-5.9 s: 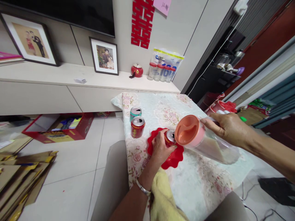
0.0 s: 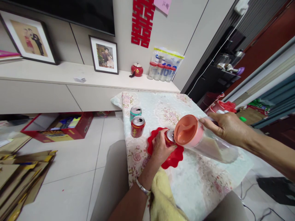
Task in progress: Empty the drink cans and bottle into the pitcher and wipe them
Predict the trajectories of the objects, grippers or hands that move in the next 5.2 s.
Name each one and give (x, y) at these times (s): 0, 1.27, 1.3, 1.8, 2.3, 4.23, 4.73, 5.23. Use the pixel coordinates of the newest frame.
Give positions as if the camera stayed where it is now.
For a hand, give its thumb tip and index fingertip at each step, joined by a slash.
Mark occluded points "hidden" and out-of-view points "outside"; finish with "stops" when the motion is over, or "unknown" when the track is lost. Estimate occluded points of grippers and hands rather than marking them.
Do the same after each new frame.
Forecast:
right hand: (200, 120)/(211, 128) (201, 121)/(211, 129) (201, 121)/(212, 129) (201, 121)/(213, 129) (201, 121)/(212, 129) (202, 121)/(211, 129) (202, 121)/(212, 129) (211, 122)/(223, 134)

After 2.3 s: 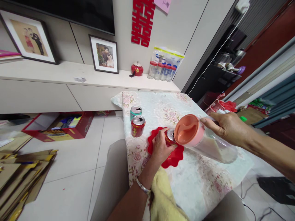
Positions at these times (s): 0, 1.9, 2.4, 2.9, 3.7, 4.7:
clear pitcher with orange lid: (206, 140) (205, 141) (205, 141) (206, 142) (206, 127) (209, 130)
right hand: (201, 120)/(213, 128) (202, 120)/(212, 128) (202, 121)/(213, 129) (211, 122)/(223, 134) (228, 124)/(225, 134) (237, 146)/(232, 142)

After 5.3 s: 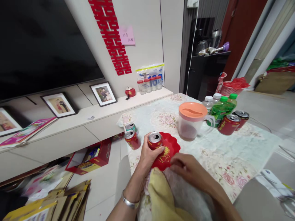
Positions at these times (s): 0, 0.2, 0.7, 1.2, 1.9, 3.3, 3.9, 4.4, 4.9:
red drink can: (155, 142) (154, 145) (153, 152) (161, 150) (159, 142) stops
yellow towel: (161, 196) (158, 200) (174, 203) (182, 186) (176, 180) (175, 183) (175, 179) (176, 183) (175, 178)
left hand: (164, 146)/(154, 134) (164, 150)/(153, 136) (162, 158)/(151, 141) (171, 156)/(160, 140) (169, 147)/(159, 135) (167, 148)/(159, 135) (166, 148)/(157, 137) (164, 150)/(157, 134) (164, 148)/(158, 133)
right hand: (171, 166)/(172, 169) (156, 200)/(156, 182) (173, 183)/(172, 185) (177, 144)/(171, 143) (165, 138)/(163, 143) (168, 145)/(166, 146) (169, 140)/(165, 135) (168, 147)/(165, 148) (168, 141)/(164, 134)

